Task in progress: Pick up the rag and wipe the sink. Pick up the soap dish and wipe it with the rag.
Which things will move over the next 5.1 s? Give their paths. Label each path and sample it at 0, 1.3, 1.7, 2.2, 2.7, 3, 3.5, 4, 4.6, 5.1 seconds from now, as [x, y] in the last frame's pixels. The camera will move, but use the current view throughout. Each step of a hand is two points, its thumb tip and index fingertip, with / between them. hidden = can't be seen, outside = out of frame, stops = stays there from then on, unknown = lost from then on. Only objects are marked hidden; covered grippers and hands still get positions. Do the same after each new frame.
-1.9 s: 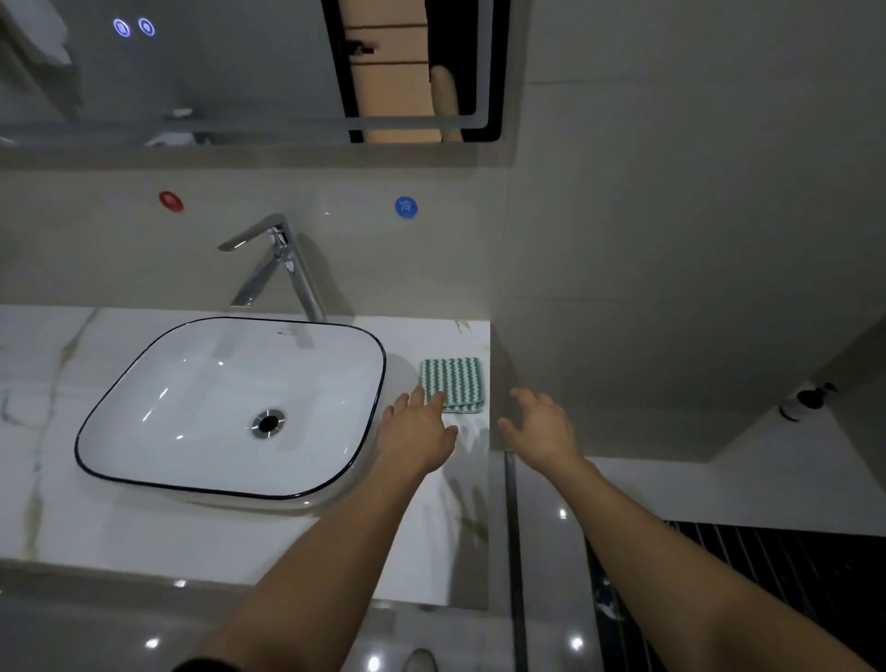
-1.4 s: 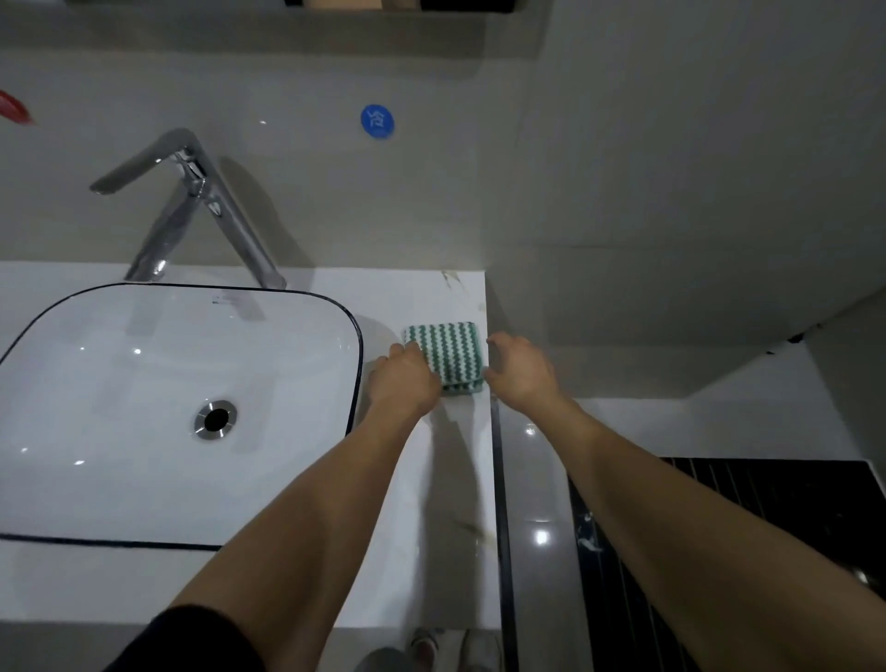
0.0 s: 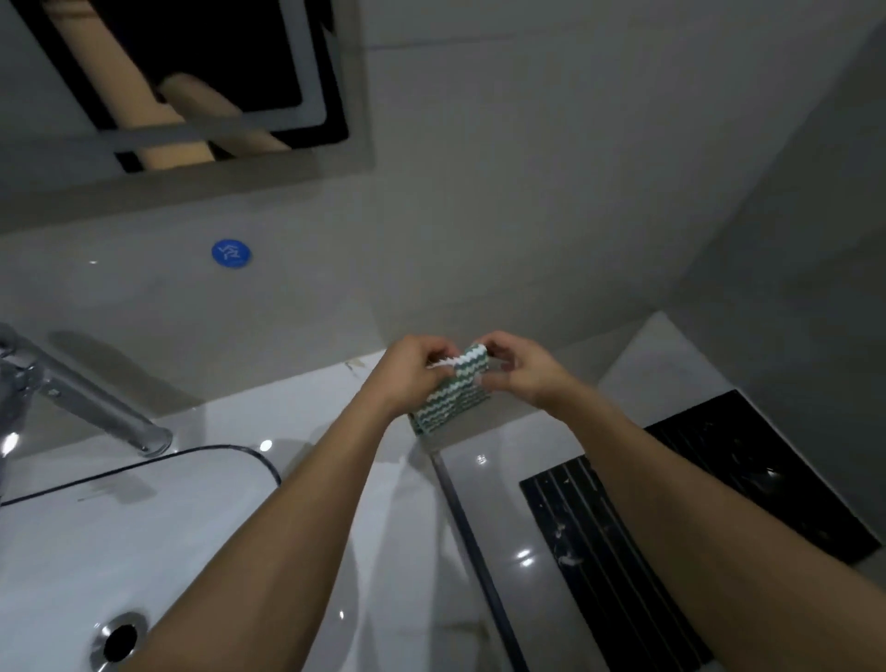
green and white striped rag: [451, 389] outside outside outside outside outside outside outside outside outside
left hand: [452, 370]/[460, 366] outside outside outside outside outside outside outside outside outside
right hand: [478, 382]/[475, 358] outside outside outside outside outside outside outside outside outside

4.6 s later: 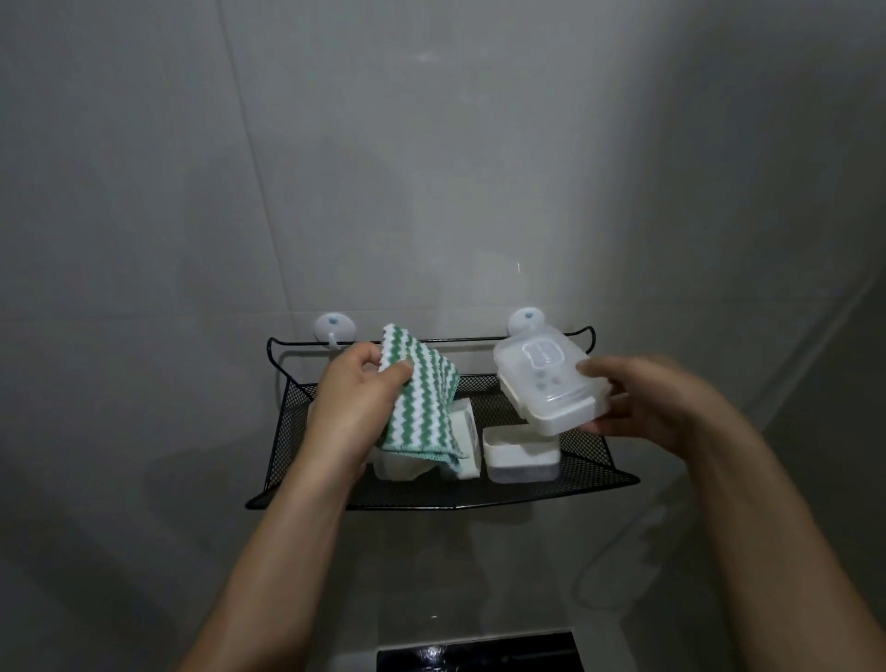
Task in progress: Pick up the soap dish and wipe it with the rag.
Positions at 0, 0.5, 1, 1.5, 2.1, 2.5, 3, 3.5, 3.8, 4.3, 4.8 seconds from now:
green and white striped rag: [419, 398] [421, 315] [407, 339] [427, 344] [393, 387] [411, 404] [379, 382] [364, 381] [380, 364] [394, 347] [393, 321]
white soap dish with clear hinged lid: [550, 378] [457, 364] [462, 376] [431, 407] [437, 344] [430, 333] [434, 330] [451, 366] [459, 356] [454, 341] [444, 351]
left hand: [408, 361]/[406, 364] [403, 336]/[413, 304] [437, 397]/[445, 360] [407, 350]/[419, 338] [387, 355]/[382, 348] [394, 364]/[389, 362] [386, 345]/[366, 329] [360, 359]/[354, 339] [374, 316]/[386, 331] [412, 359]/[388, 358] [402, 335]/[390, 303]
right hand: [573, 374]/[576, 381] [475, 361]/[469, 360] [470, 364]/[457, 370] [458, 386]/[439, 379] [463, 349]/[469, 347] [453, 344]/[459, 341] [458, 334]/[461, 340] [483, 333]/[471, 348] [485, 330]/[481, 341] [479, 332]/[482, 339] [470, 359]/[462, 333]

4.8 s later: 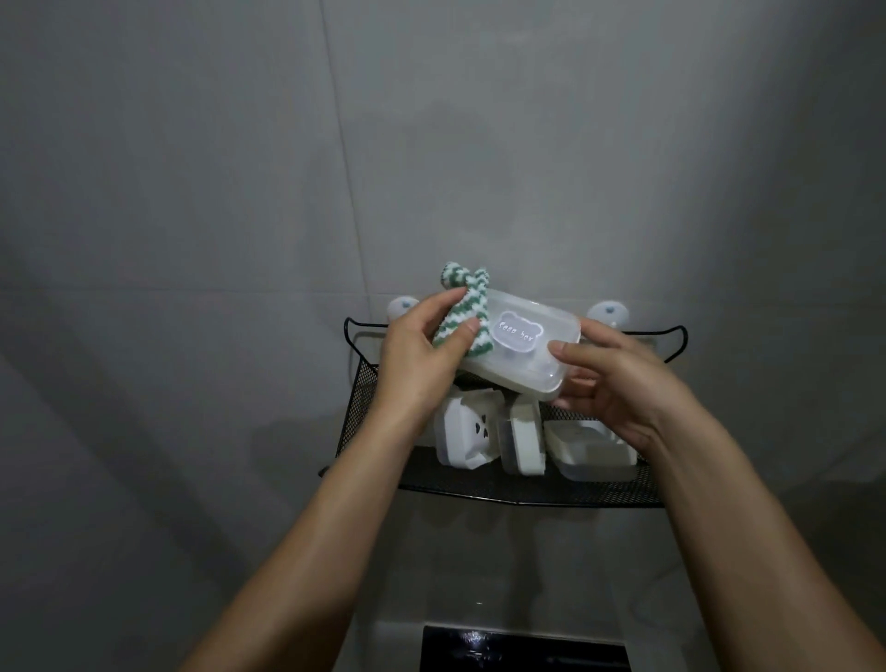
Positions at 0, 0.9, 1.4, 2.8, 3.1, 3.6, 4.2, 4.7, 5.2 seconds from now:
green and white striped rag: [467, 308] [492, 318] [458, 358] [473, 318] [444, 397] [434, 387] [465, 350] [512, 281] [534, 308]
white soap dish with clear hinged lid: [518, 342] [551, 331] [509, 330] [510, 358] [508, 360] [494, 359] [521, 338] [532, 339] [538, 337]
left hand: [474, 323]/[464, 289] [521, 349]/[515, 305] [453, 340]/[436, 315] [485, 315]/[485, 291] [461, 345]/[451, 328] [439, 333]/[438, 325] [457, 342]/[457, 313] [525, 299]/[519, 266] [530, 335]/[555, 303]
right hand: [544, 352]/[538, 324] [542, 323]/[542, 316] [531, 336]/[532, 320] [537, 374]/[539, 331] [539, 365]/[551, 310] [504, 406]/[502, 317] [532, 359]/[519, 329] [545, 339]/[516, 309] [552, 330]/[519, 312]

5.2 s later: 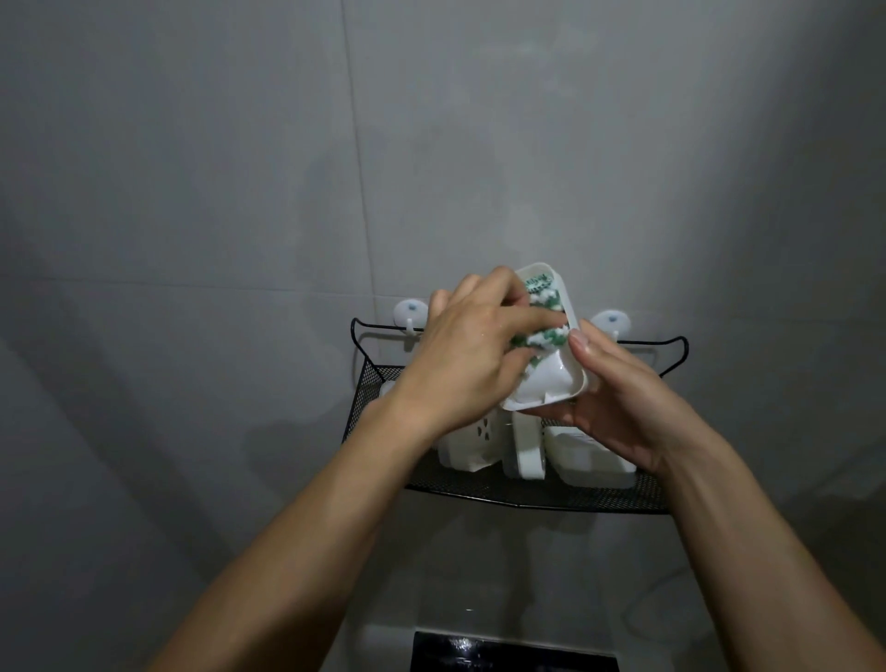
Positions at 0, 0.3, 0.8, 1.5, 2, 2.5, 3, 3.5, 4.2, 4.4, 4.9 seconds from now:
green and white striped rag: [541, 313] [520, 274] [580, 337] [530, 339] [542, 274] [520, 312] [559, 391] [519, 311] [487, 435] [452, 443] [452, 443]
white soap dish with clear hinged lid: [544, 342] [533, 326] [550, 295] [556, 315] [547, 331] [559, 311] [560, 307] [546, 331] [575, 351] [555, 370] [535, 378]
left hand: [537, 340]/[562, 309] [516, 285]/[527, 252] [556, 368]/[579, 352] [502, 353]/[526, 346] [536, 294]/[543, 263] [514, 309]/[507, 305] [558, 377]/[558, 367] [517, 284]/[513, 267] [488, 432]/[498, 409] [491, 359]/[486, 311] [485, 345]/[476, 333]
right hand: [558, 335]/[525, 317] [550, 312]/[515, 306] [589, 298]/[540, 303] [589, 307]/[554, 312] [564, 316]/[535, 316] [582, 315]/[565, 299] [594, 309]/[562, 303] [576, 328]/[541, 317] [570, 389]/[582, 312] [552, 420]/[558, 320] [550, 438]/[548, 356]

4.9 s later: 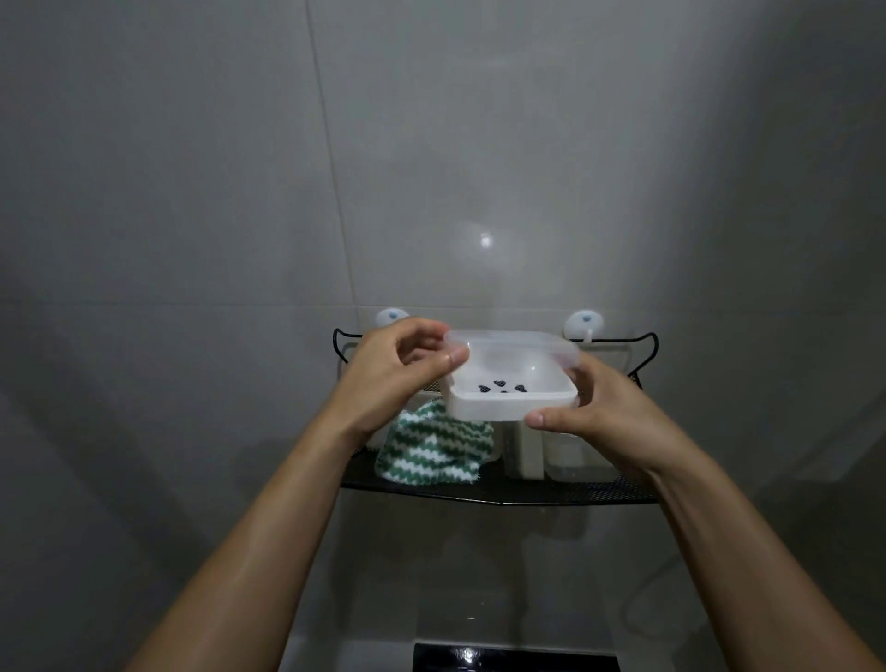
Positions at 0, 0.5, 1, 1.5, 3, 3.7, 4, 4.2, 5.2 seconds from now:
green and white striped rag: [435, 445] [435, 445] [435, 445] [447, 442] [543, 356] [549, 365] [528, 381] [528, 382] [465, 330]
white soap dish with clear hinged lid: [511, 378] [500, 379] [528, 378] [546, 377] [536, 350] [520, 337] [544, 358] [540, 357] [519, 366]
left hand: [460, 349]/[453, 338] [450, 357]/[453, 350] [444, 370]/[448, 351] [441, 443]/[444, 409] [546, 353]/[551, 331] [576, 381]/[564, 362] [531, 396]/[530, 368] [531, 398]/[535, 371] [477, 340]/[467, 312]
right hand: [528, 435]/[524, 358] [525, 440]/[541, 337] [579, 382]/[550, 367] [591, 380]/[573, 360] [557, 357]/[533, 342] [560, 351]/[542, 334] [577, 360]/[554, 349] [571, 359]/[550, 351] [564, 368]/[547, 361]

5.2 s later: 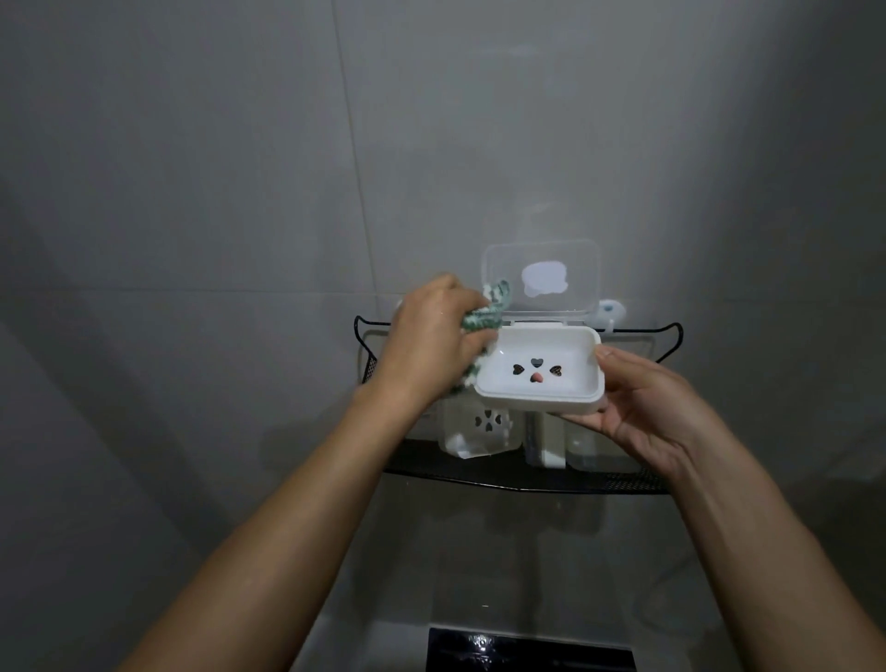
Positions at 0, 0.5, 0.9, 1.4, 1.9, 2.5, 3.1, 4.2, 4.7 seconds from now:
green and white striped rag: [486, 316] [493, 326] [550, 336] [582, 354] [561, 379] [554, 372] [498, 402] [492, 440] [496, 421]
white soap dish with clear hinged lid: [539, 355] [538, 359] [528, 349] [536, 322] [542, 329] [546, 337] [584, 369] [582, 318] [618, 316]
left hand: [497, 328]/[487, 299] [494, 336]/[485, 321] [556, 350]/[561, 324] [583, 384]/[594, 361] [579, 399]/[563, 382] [555, 380]/[571, 361] [464, 399]/[487, 404] [508, 355]/[514, 357] [492, 458]/[487, 368]
right hand: [584, 357]/[567, 350] [581, 365]/[577, 364] [560, 363]/[538, 353] [583, 368]/[554, 341] [574, 353]/[551, 351] [578, 354]/[556, 352] [624, 360]/[612, 355] [593, 361]/[576, 359] [633, 356]/[618, 348]

